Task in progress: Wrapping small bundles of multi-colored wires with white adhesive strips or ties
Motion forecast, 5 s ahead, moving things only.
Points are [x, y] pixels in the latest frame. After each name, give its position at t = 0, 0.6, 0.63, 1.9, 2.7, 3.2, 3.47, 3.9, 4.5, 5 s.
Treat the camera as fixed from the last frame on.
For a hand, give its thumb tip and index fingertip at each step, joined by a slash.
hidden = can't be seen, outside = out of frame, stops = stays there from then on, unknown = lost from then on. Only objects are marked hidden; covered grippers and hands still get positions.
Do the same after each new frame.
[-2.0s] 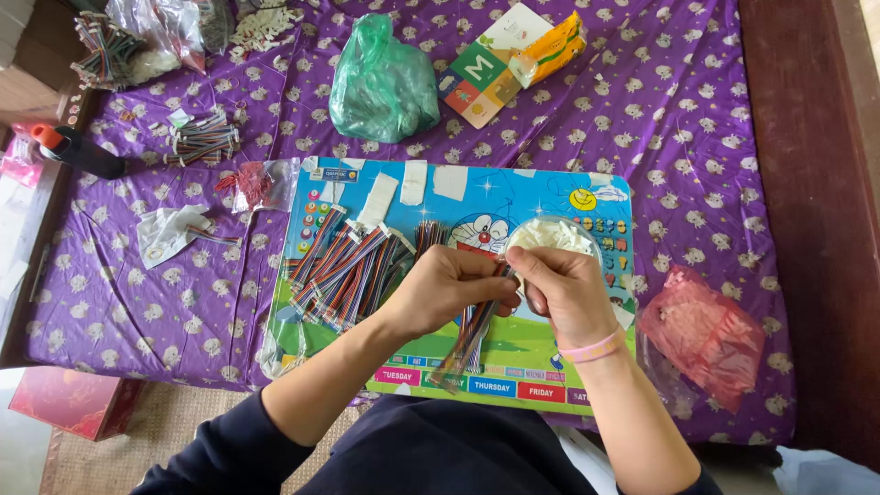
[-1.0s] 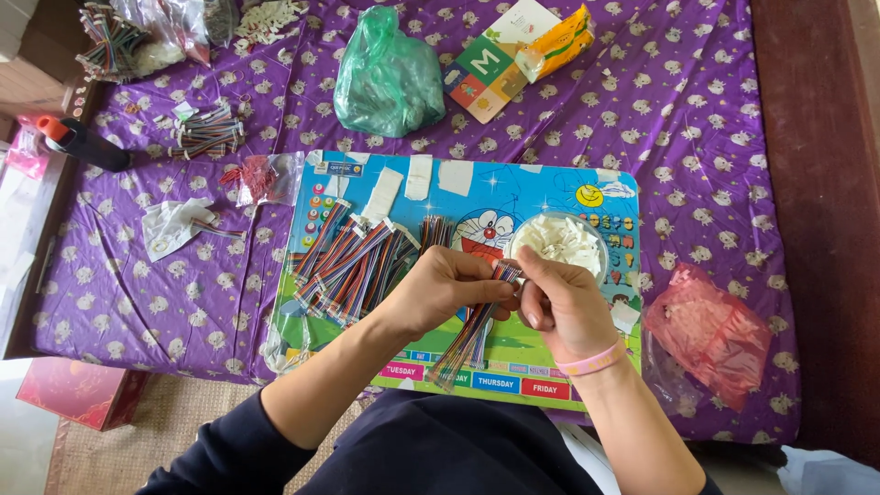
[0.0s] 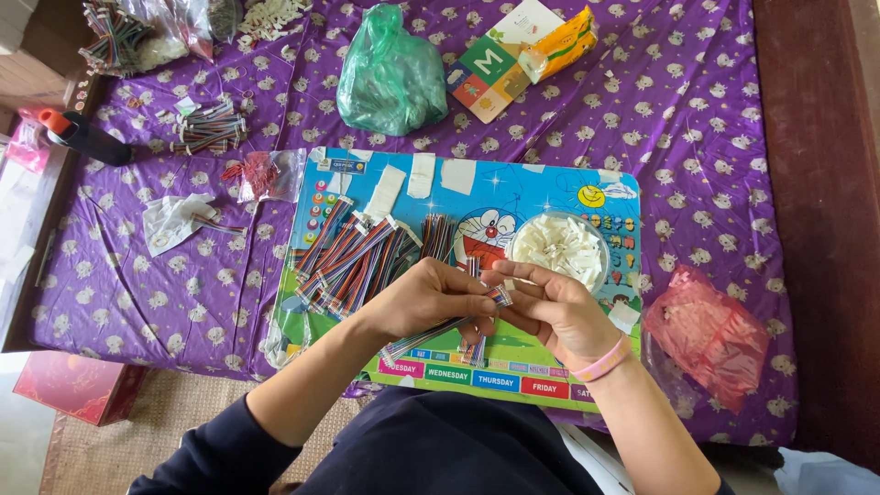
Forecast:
multi-colored wire bundle: [440, 327] [429, 318] [429, 318] [427, 299] [428, 300] [500, 279] [501, 281] [501, 285] [498, 272] [483, 280]
small white connector strip: [503, 294] [506, 302] [506, 302] [511, 291] [506, 290] [516, 275] [515, 279] [514, 284] [516, 273] [522, 275]
left hand: [496, 309]/[500, 312] [487, 315]/[489, 317] [487, 315]/[489, 318] [494, 303]/[496, 306] [493, 301]/[493, 302] [495, 282]/[498, 297] [496, 284]/[497, 299] [496, 288]/[493, 306] [498, 273]/[497, 290] [504, 259]/[497, 266]
right hand: [510, 296]/[494, 265] [511, 306]/[499, 296] [512, 306]/[499, 296] [516, 291]/[507, 284] [506, 290]/[503, 282] [515, 277]/[512, 267] [505, 283]/[506, 276] [502, 288]/[503, 283] [512, 274]/[512, 270] [520, 274]/[520, 267]

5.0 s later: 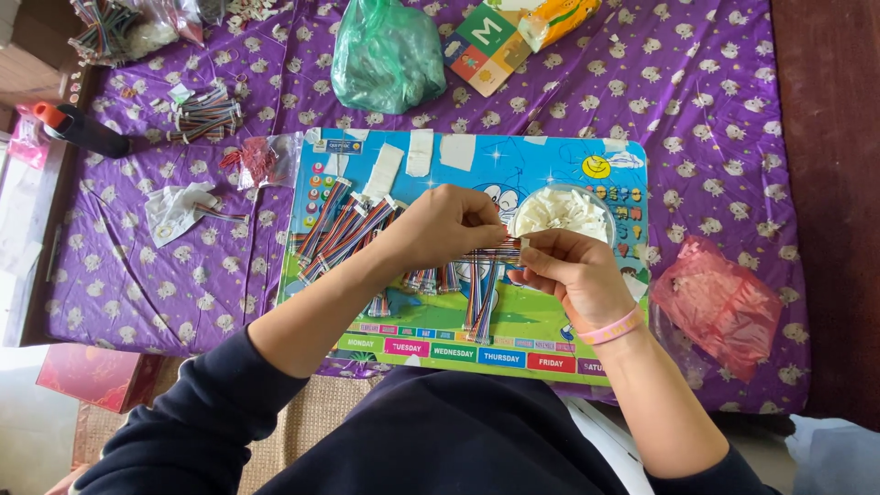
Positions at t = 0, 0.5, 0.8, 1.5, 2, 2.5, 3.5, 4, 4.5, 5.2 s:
multi-colored wire bundle: [484, 254] [459, 227] [448, 229] [376, 223] hidden hidden hidden hidden hidden hidden
multi-colored wire bundle: hidden hidden hidden hidden [439, 241] [445, 241] [488, 188] [495, 180] [477, 190] [476, 180]
small white connector strip: hidden hidden hidden hidden [554, 231] [531, 223] hidden hidden hidden hidden
left hand: [505, 232]/[497, 240] [508, 248]/[494, 244] [508, 248]/[501, 247] [420, 247]/[414, 238] [441, 264]/[427, 263] [427, 259]/[421, 261] [497, 233]/[506, 252] [491, 230]/[493, 259] [497, 225]/[508, 239] [503, 229]/[500, 249]
right hand: [522, 248]/[522, 241] [534, 239]/[531, 235] [534, 234]/[527, 233] [539, 245]/[540, 226] [550, 238]/[556, 232] [539, 214]/[541, 214] [489, 253]/[488, 257] [488, 253]/[483, 256] [485, 266]/[492, 278] [496, 259]/[502, 274]

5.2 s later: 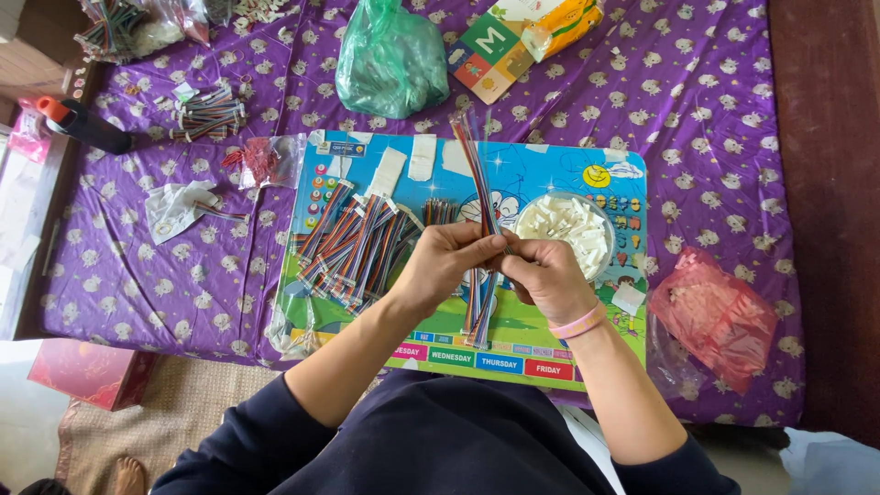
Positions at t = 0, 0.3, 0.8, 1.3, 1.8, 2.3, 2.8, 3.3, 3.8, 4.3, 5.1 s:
multi-colored wire bundle: [480, 186] [465, 206] [469, 223] [476, 288] [473, 294] [455, 283] [450, 296] [430, 297] [430, 289] stops
left hand: [505, 235]/[502, 255] [469, 183]/[480, 192] [469, 165]/[483, 169] [510, 247]/[511, 253] [508, 255]/[503, 259] [504, 237]/[505, 245] [504, 270]/[506, 277] [491, 293]/[494, 296] stops
right hand: [497, 264]/[503, 279] [484, 274]/[490, 287] [480, 300]/[474, 309] [514, 203]/[530, 257] [521, 201]/[538, 267] [522, 217]/[502, 213] [513, 263]/[504, 247] [518, 279]/[507, 265] stops

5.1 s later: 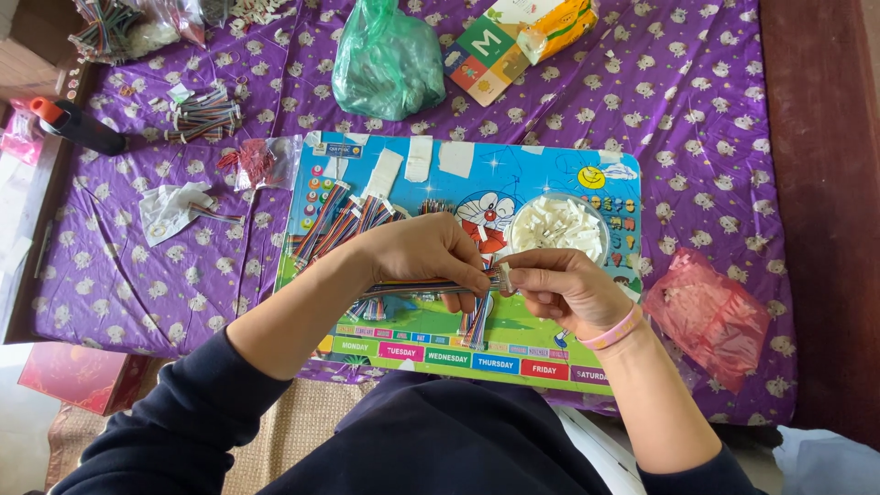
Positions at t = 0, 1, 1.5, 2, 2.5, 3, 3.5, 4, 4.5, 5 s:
multi-colored wire bundle: [424, 286] [422, 286] [463, 290] [481, 283] [479, 288] [454, 286] [463, 286] [470, 283] stops
left hand: [486, 290]/[491, 293] [486, 291]/[488, 292] [484, 287]/[486, 294] [483, 290]/[485, 297] [472, 297]/[474, 313] [483, 258]/[483, 270] [488, 247]/[476, 264] [490, 248]/[476, 264] [492, 246]/[478, 262] [485, 253]/[475, 270]
right hand: [514, 278]/[501, 263] [510, 283]/[501, 270] [505, 276]/[500, 268] [491, 281]/[492, 273] [486, 288]/[486, 285] [499, 276]/[498, 272] [507, 278]/[502, 275] [506, 276]/[501, 271] stops

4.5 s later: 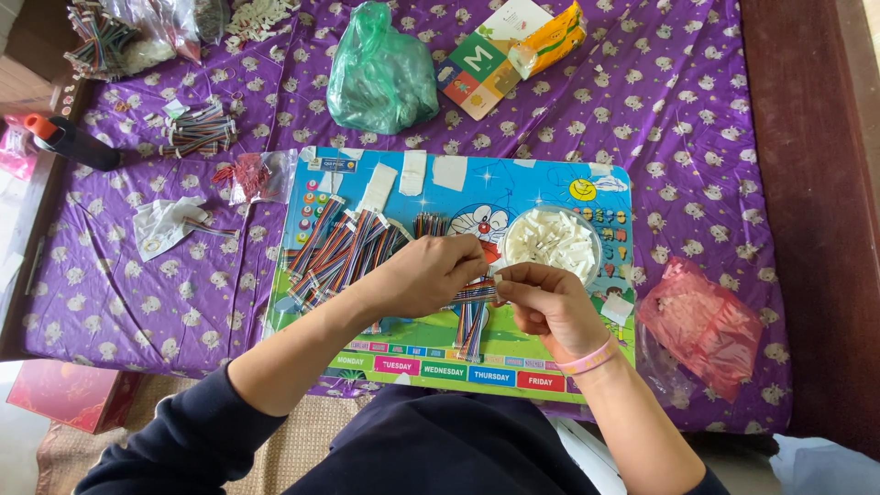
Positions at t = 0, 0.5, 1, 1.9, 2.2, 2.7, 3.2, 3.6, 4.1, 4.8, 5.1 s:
multi-colored wire bundle: [467, 294] [463, 294] [473, 294] [481, 293] [486, 281] [481, 293] [390, 268] [365, 260] hidden hidden hidden
multi-colored wire bundle: hidden hidden hidden hidden hidden hidden hidden hidden [444, 240] [473, 202] [468, 181]
small white connector strip: hidden hidden hidden hidden hidden hidden [480, 272] [507, 262] hidden hidden hidden
left hand: [485, 260]/[472, 277] [478, 268]/[469, 284] [483, 268]/[467, 285] [487, 281]/[487, 299] [485, 278]/[470, 297] [480, 281]/[474, 309] [453, 263]/[448, 282] [422, 308]/[405, 285] [442, 283]/[438, 281] [499, 248]/[498, 265] [486, 176]/[499, 183]
right hand: [499, 287]/[494, 286] [498, 286]/[497, 281] [493, 289]/[492, 286] [492, 291]/[493, 288] [495, 277]/[496, 273] [490, 286]/[491, 281] [488, 271]/[487, 275] [509, 259]/[503, 262] [447, 257]/[439, 282] [489, 266]/[487, 271] [490, 259]/[497, 273]

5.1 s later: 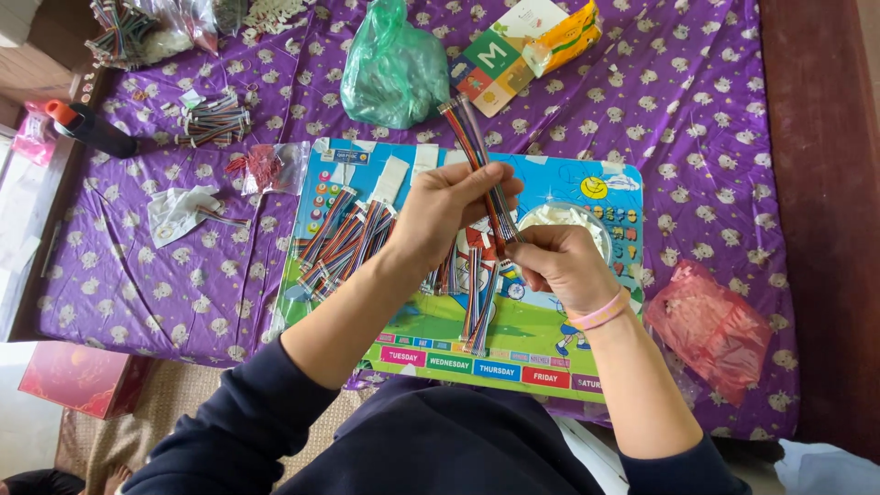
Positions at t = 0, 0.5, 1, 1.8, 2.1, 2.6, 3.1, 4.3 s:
multi-colored wire bundle: [481, 172] [473, 252] [469, 284] [459, 281] [446, 273] [458, 255] [451, 254] [433, 255]
small white connector strip: hidden hidden hidden hidden [540, 229] hidden hidden [516, 237]
left hand: [500, 166]/[511, 174] [511, 204]/[513, 217] [516, 246]/[517, 249] [517, 240]/[518, 246] [506, 231]/[509, 239] [510, 220]/[513, 226] [504, 221]/[510, 223] [500, 254]/[504, 255]
right hand: [500, 250]/[506, 264] [526, 227]/[512, 236] [508, 207]/[514, 232] [512, 203]/[520, 246] [539, 214]/[526, 208] [514, 221]/[507, 216] [503, 230]/[496, 224] [524, 236]/[514, 230]

